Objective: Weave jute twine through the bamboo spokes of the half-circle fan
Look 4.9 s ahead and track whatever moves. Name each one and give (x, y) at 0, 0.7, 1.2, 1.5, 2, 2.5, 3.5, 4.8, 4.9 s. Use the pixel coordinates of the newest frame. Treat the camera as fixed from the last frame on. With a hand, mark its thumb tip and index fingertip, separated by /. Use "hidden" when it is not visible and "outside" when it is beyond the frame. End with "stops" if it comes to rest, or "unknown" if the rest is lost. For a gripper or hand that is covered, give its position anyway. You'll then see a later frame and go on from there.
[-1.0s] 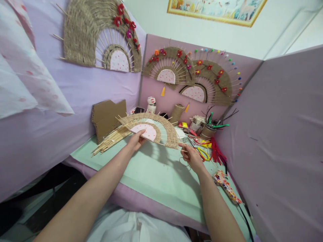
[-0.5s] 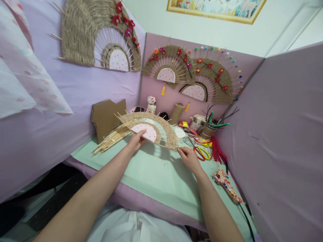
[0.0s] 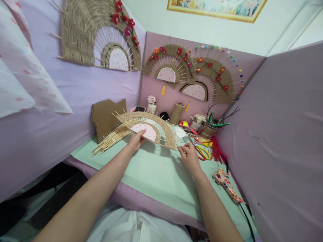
left hand: (146, 130)/(144, 128) (145, 130)/(144, 127) (145, 129)/(144, 127) (145, 129)/(144, 126) (144, 129)/(144, 126) (146, 130)/(146, 128) (148, 133)/(149, 130) stops
right hand: (179, 148)/(177, 150) (178, 149)/(177, 153) (178, 150)/(175, 153) (178, 149)/(176, 150) (181, 147)/(178, 147) (185, 144)/(184, 146) (181, 148)/(182, 152) stops

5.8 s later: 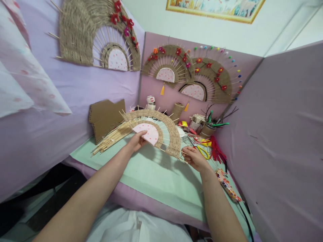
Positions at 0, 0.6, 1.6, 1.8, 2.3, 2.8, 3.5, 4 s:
right hand: (183, 149)/(184, 152) (181, 151)/(184, 156) (182, 150)/(183, 149) (183, 147)/(185, 145) stops

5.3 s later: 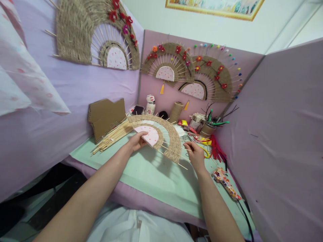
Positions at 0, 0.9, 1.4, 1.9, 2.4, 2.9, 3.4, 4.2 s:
half-circle jute and bamboo fan: (154, 133) (156, 135) (158, 137) (159, 138) (161, 139) stops
loose jute twine strand: (185, 149) (184, 149) (183, 151) (184, 153) (185, 158) stops
right hand: (185, 144)/(184, 145) (184, 145)/(184, 147) (183, 148)/(183, 149) (183, 149)/(183, 152) (185, 152)/(186, 154) (183, 152)/(183, 154) (180, 153)/(179, 153) (185, 148)/(185, 149)

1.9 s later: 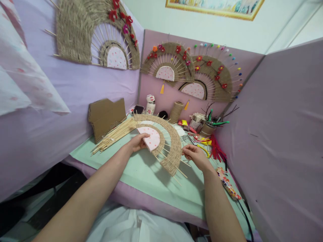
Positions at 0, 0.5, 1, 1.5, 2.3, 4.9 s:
half-circle jute and bamboo fan: (159, 138) (161, 138) (161, 138) (161, 140) (162, 141) (164, 152)
right hand: (183, 149)/(183, 151) (185, 152)/(186, 154) (183, 151)/(183, 153) (180, 153)/(179, 153) (185, 148)/(185, 149) (178, 155)/(178, 155)

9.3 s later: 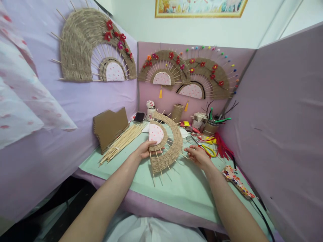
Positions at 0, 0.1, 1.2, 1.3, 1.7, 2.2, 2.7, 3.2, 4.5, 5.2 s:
half-circle jute and bamboo fan: (165, 141) (165, 141) (164, 141) (165, 141) (166, 143) (165, 145) (165, 144) (165, 146) (165, 152) (163, 153)
loose jute twine strand: (184, 154) (184, 153) (188, 148) (189, 148) (190, 147) (192, 143) (192, 142) (192, 141) (193, 145) (196, 141)
right hand: (186, 148)/(190, 147) (186, 148)/(191, 146) (188, 145)/(188, 149) (189, 145)/(188, 148) (188, 146)/(189, 150) (194, 144)/(192, 145) (194, 143)/(194, 145) (196, 143)/(194, 145) (190, 146)/(188, 148) (197, 143)/(194, 142)

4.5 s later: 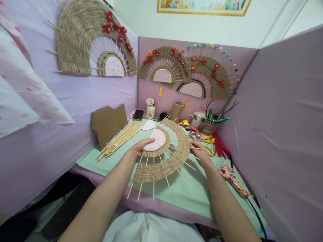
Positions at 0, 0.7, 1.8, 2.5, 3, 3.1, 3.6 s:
half-circle jute and bamboo fan: (164, 149) (162, 150) (160, 149) (158, 138) (157, 133) stops
loose jute twine strand: (192, 144) (195, 140) (198, 139) (187, 128) (175, 117) (175, 117) (183, 122)
left hand: (156, 141)/(159, 142) (154, 142)/(158, 143) (155, 139)/(159, 135) (160, 146)/(163, 141) (170, 123)/(170, 113) (170, 119)/(171, 112) (168, 117)/(168, 120)
right hand: (188, 144)/(186, 146) (196, 141)/(193, 140) (199, 141)/(197, 140) (188, 126)/(186, 128) (178, 117)/(177, 119) (178, 116)/(176, 118) (182, 124)/(183, 119)

